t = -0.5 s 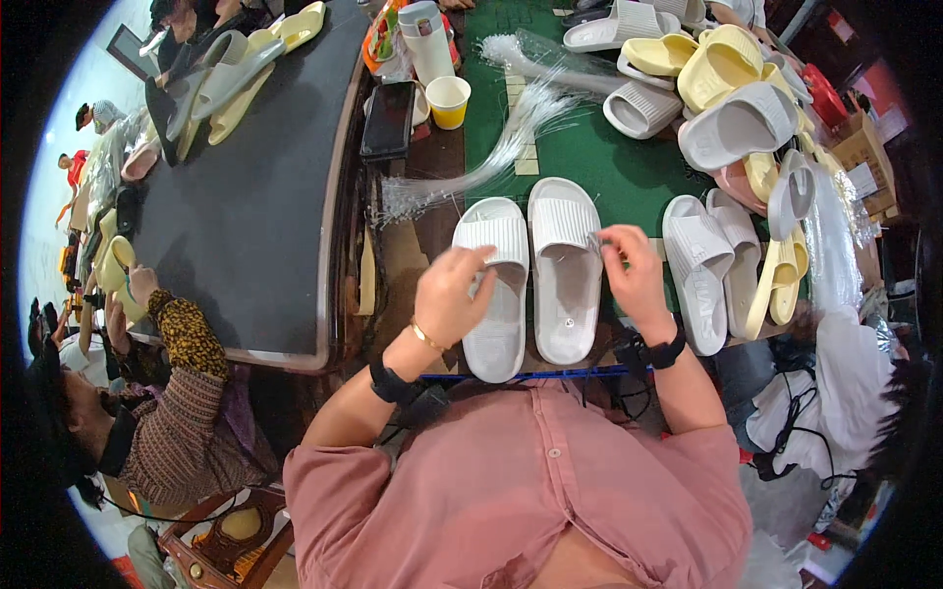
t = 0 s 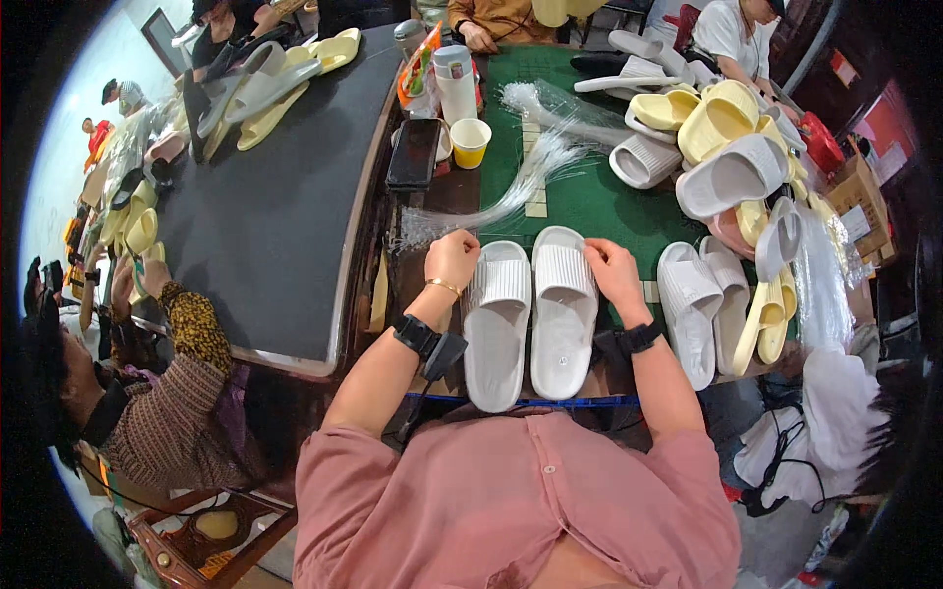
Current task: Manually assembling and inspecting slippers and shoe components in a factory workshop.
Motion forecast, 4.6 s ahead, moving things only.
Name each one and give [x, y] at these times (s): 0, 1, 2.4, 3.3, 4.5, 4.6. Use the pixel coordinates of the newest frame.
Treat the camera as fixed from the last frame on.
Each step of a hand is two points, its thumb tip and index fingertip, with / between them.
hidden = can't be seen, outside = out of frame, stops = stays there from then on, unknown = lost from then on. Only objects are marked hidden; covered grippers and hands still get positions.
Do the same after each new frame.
light grey slipper: [497, 324] [497, 324] [497, 324] [497, 324] [607, 276] [622, 265]
light grey slipper: [561, 311] [561, 311] [561, 311] [561, 311] [693, 249] [706, 242]
yellow slipper: hidden [216, 212] [216, 212] [235, 216] [287, 182] [289, 185]
yellow slipper: hidden [212, 174] [212, 174] [212, 174] [314, 218] [316, 218]
left hand: [475, 249]/[473, 244] [531, 263]/[530, 255] [530, 260]/[529, 257] [247, 201]/[220, 201] [277, 196]/[270, 199] [280, 196]/[271, 203]
right hand: [588, 250]/[590, 246] [553, 254]/[545, 247] [553, 258]/[554, 256] [781, 281]/[791, 263] [713, 257]/[739, 223] [721, 253]/[750, 224]

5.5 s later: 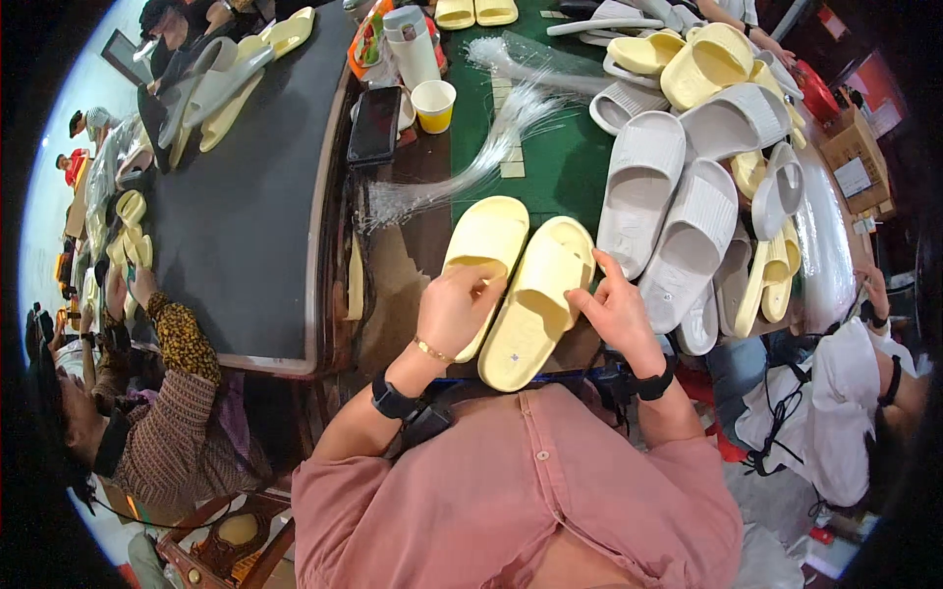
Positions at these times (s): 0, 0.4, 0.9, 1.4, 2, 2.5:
yellow slipper: [480, 265] [472, 286] stops
clear plastic tie: hidden hidden hidden hidden [376, 226] [486, 388]
left hand: [497, 284]/[486, 270] [452, 308]/[440, 271] [530, 321]/[534, 308] [540, 321]/[543, 319] [417, 242]/[437, 249] [474, 329]/[467, 349]
right hand: [574, 295]/[596, 255] [564, 273]/[578, 243] [501, 275]/[489, 252] [513, 252]/[496, 238] [537, 318]/[538, 318] [535, 364]/[539, 363]

